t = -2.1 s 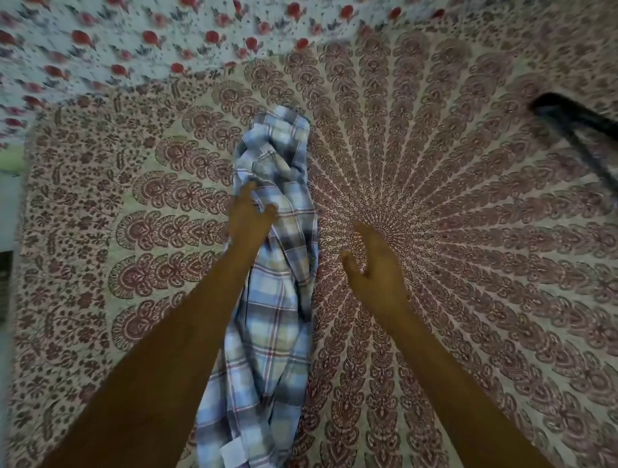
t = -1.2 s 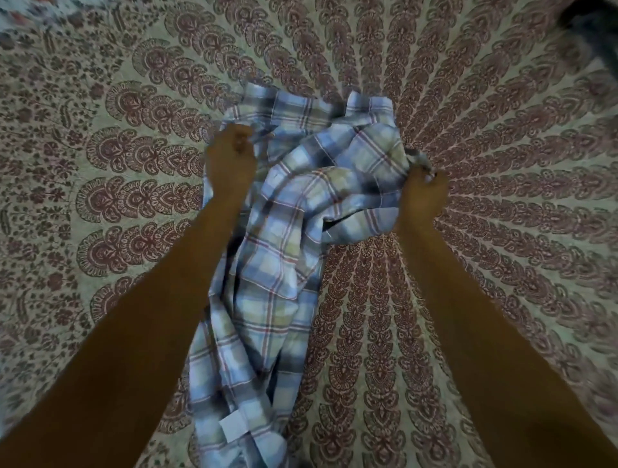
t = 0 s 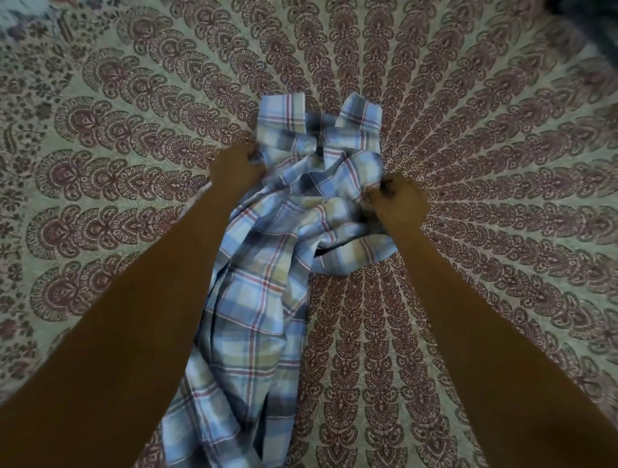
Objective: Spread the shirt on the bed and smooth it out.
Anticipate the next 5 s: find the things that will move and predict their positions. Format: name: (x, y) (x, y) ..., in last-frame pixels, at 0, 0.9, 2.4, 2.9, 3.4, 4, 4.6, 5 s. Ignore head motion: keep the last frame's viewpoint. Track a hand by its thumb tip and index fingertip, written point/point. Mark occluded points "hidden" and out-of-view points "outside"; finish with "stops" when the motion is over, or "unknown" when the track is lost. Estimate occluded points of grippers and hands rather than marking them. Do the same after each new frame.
blue plaid shirt: (256, 294) hidden hidden (600, 378) (402, 260) (402, 260) (403, 294) (407, 299)

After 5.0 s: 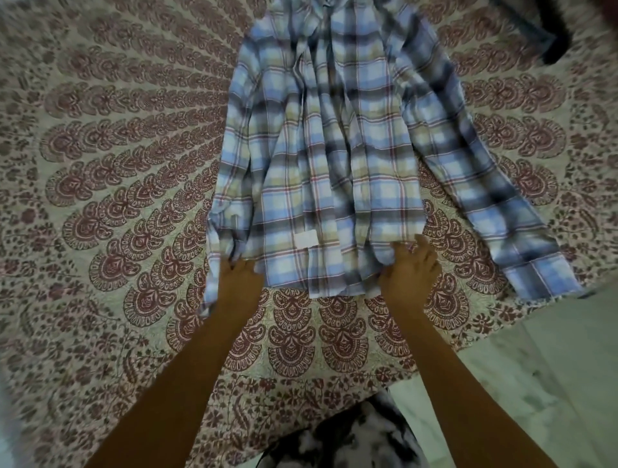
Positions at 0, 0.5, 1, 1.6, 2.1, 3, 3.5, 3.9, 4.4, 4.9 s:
blue plaid shirt: (326, 140) (319, 143) (320, 144) (329, 147) (338, 149) (335, 149) stops
left hand: (248, 286)/(253, 274) (246, 295)/(258, 276) (228, 301)/(234, 287) (334, 258)/(331, 256) (325, 268)/(336, 260) (304, 230)/(308, 230) (279, 240)/(277, 245) (291, 259)/(291, 266) (288, 256)/(285, 263) (290, 260)/(291, 268)
right hand: (390, 269)/(397, 247) (311, 277)/(325, 259) (357, 289)/(361, 296) (372, 255)/(377, 274) (424, 261)/(426, 264) (386, 249)/(415, 238) (426, 204)/(428, 204) unknown

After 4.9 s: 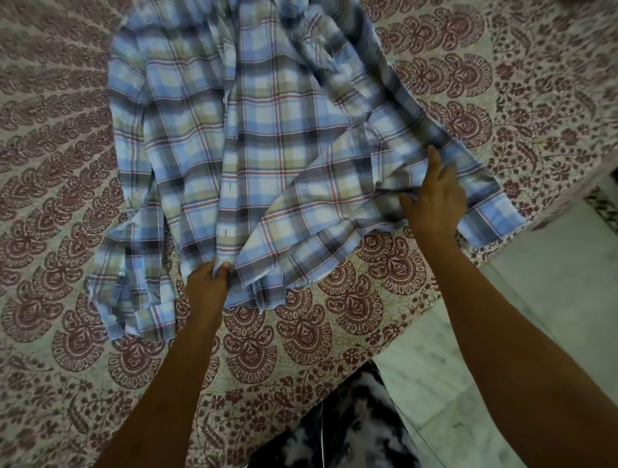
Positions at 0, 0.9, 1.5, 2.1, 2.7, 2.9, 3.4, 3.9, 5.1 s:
blue plaid shirt: (243, 130) (244, 130) (246, 131) (231, 127) (191, 104) (235, 122) (238, 117) (227, 124) (181, 169)
left hand: (226, 261)/(231, 269) (259, 257)/(254, 271) (271, 274)/(262, 265) (164, 264)/(165, 264) (37, 259)/(47, 253) (139, 297)/(145, 287) (142, 274)/(114, 257) outside outside
right hand: (415, 196)/(434, 152) (446, 186)/(451, 164) (444, 222)/(443, 214) (308, 225)/(314, 205) (154, 174)/(149, 184) (115, 181)/(148, 192) (131, 160)/(125, 165) (105, 126)/(106, 124) outside

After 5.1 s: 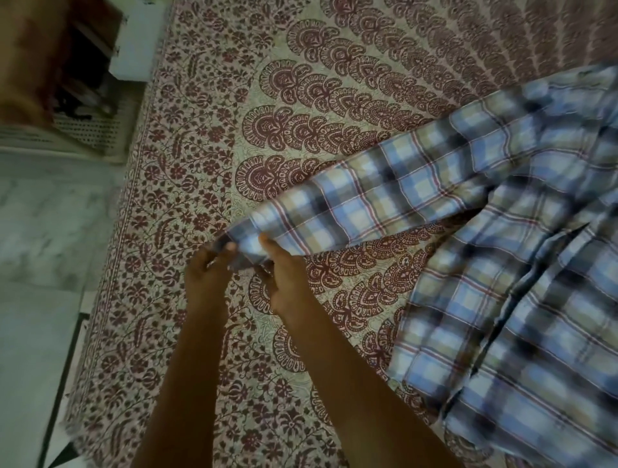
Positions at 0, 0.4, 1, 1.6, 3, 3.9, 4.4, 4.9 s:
blue plaid shirt: (536, 275) (534, 283) (573, 255) (573, 255) (578, 241) (544, 253) (545, 270) (566, 263)
left hand: (234, 245)/(234, 244) (251, 256)/(233, 245) (293, 238)/(282, 223) (472, 114)/(466, 105) (316, 169)/(306, 160) (248, 221)/(229, 214) (227, 242)/(218, 230) (409, 246)/(402, 245)
right hand: (257, 240)/(261, 240) (259, 269)/(258, 281) (391, 252)/(390, 252) (588, 170)/(579, 172) (423, 173)/(428, 163) (306, 241)/(307, 212) (307, 270)/(299, 250) (491, 276)/(512, 256)

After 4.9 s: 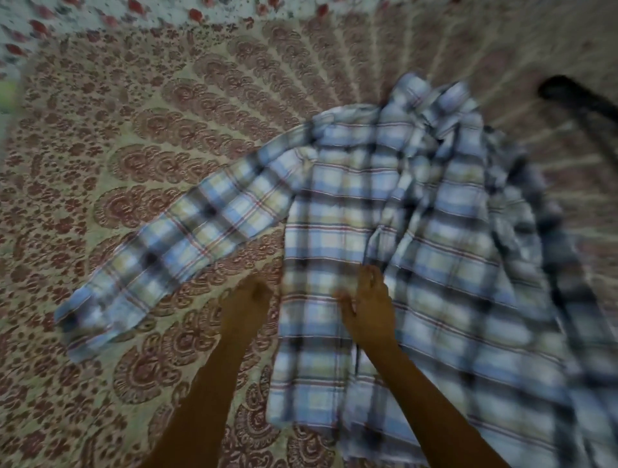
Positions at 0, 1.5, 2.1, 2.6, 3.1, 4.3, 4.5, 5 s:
blue plaid shirt: (396, 265) (413, 276) (407, 271) (404, 263) (409, 262) (477, 284) (521, 290) (521, 287)
left hand: (267, 286)/(265, 287) (252, 359)/(239, 358) (378, 340)/(379, 317) (374, 306)/(373, 306) (374, 308)/(362, 294) outside outside outside
right hand: (344, 294)/(361, 270) (404, 368)/(410, 379) (403, 376)/(393, 368) (444, 302)/(451, 280) (560, 323)/(595, 319) outside outside outside

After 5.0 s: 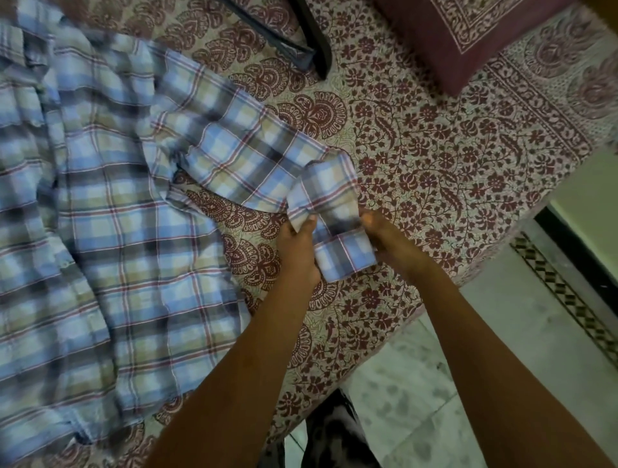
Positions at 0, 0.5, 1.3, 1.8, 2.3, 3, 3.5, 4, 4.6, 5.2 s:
blue plaid shirt: (72, 236) (73, 233) (62, 230) (88, 213) (95, 209) (85, 226) (85, 226) (85, 226) (85, 226) (64, 224)
left hand: (317, 218)/(311, 214) (323, 242)/(315, 234) (70, 130)/(70, 122) (5, 57)/outside outside (62, 256)/(64, 242) (60, 331)/(62, 306) (94, 336)/(105, 328) (169, 264)/(175, 253) (223, 241)/(223, 214)
right hand: (353, 218)/(343, 218) (359, 259)/(350, 256) (169, 111)/(176, 91) (126, 30)/(134, 37) (94, 41)/(103, 19) (129, 271)/(132, 243) (170, 383)/(156, 373) (194, 303)/(205, 280) (255, 260)/(279, 253) (380, 249)/(378, 219)

